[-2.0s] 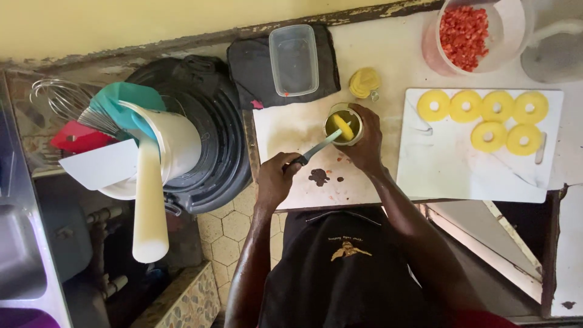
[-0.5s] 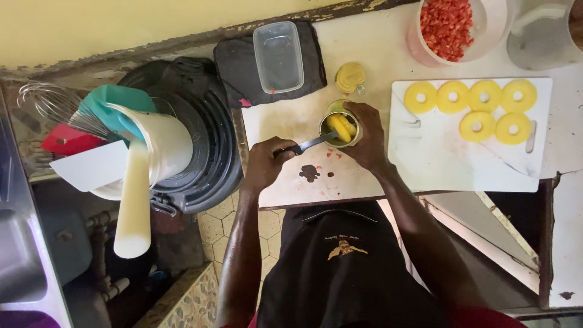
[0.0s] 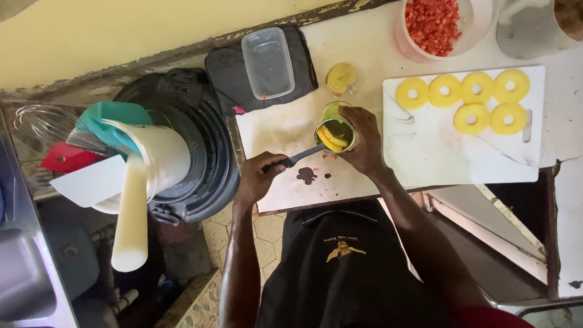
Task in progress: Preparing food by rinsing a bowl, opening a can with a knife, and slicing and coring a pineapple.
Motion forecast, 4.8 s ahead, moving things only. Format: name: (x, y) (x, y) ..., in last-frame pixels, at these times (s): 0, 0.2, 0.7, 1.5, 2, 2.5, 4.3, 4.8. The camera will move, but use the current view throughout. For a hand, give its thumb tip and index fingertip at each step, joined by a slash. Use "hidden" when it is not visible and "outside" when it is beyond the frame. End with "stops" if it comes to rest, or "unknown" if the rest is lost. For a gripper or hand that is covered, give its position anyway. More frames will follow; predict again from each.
open pineapple can: (336, 130) (336, 131) (336, 135) (318, 119) (318, 119) (318, 119) hidden hidden
black-handled knife: (298, 158) (297, 158) (302, 151) (321, 127) (336, 104) (315, 114) hidden hidden
left hand: (286, 165)/(287, 156) (286, 165)/(287, 157) (285, 163)/(283, 165) (326, 124)/(323, 123) (322, 119)/(302, 103) (260, 229)/(250, 226) outside outside
right hand: (324, 148)/(341, 111) (323, 148)/(341, 112) (323, 151)/(342, 115) (331, 170)/(351, 132) (345, 155)/(347, 124) (312, 182)/(310, 181) outside outside/(39, 321)

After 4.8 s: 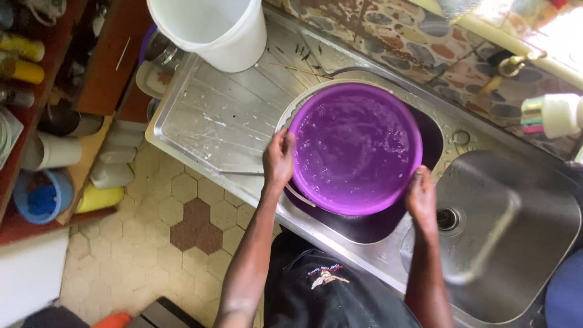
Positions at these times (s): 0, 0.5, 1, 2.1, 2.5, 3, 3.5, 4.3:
purple bucket with white handle: (353, 149) (354, 152) (356, 154) (368, 197) (298, 278) outside outside outside
left hand: (293, 137)/(286, 132) (285, 124)/(284, 129) (369, 154)/(369, 183) (379, 157)/(373, 199) (225, 255)/(253, 285) outside outside outside
right hand: (425, 168)/(410, 170) (418, 167)/(409, 176) (400, 181)/(415, 175) (402, 152)/(342, 131) (242, 245)/(184, 196) outside outside (29, 298)/(44, 300)

